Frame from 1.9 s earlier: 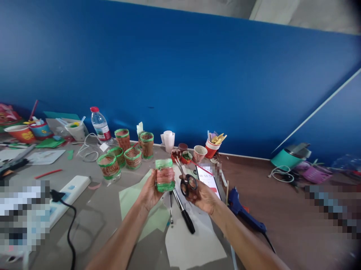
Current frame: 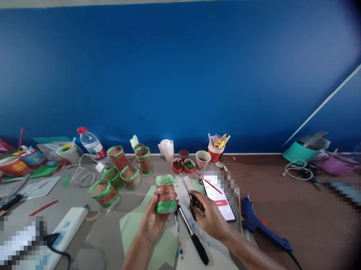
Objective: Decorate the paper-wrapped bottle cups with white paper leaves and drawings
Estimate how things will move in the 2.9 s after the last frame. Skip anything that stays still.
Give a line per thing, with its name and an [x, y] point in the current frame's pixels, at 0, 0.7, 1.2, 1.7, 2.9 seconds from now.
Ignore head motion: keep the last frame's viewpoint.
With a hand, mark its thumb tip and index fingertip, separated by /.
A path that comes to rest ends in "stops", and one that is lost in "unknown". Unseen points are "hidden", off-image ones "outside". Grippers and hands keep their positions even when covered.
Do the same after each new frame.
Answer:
brown paper-wrapped bottle cup with green rims: [166, 194] [170, 200] [171, 201] [167, 201] [172, 203]
left hand: [157, 194]/[164, 190] [160, 200]/[165, 193] [164, 204]/[167, 190] [157, 206]/[161, 190] [167, 210]/[165, 189]
right hand: [194, 208]/[188, 193] [197, 204]/[189, 189] [199, 203]/[188, 187] [202, 204]/[190, 188] [203, 206]/[190, 201]

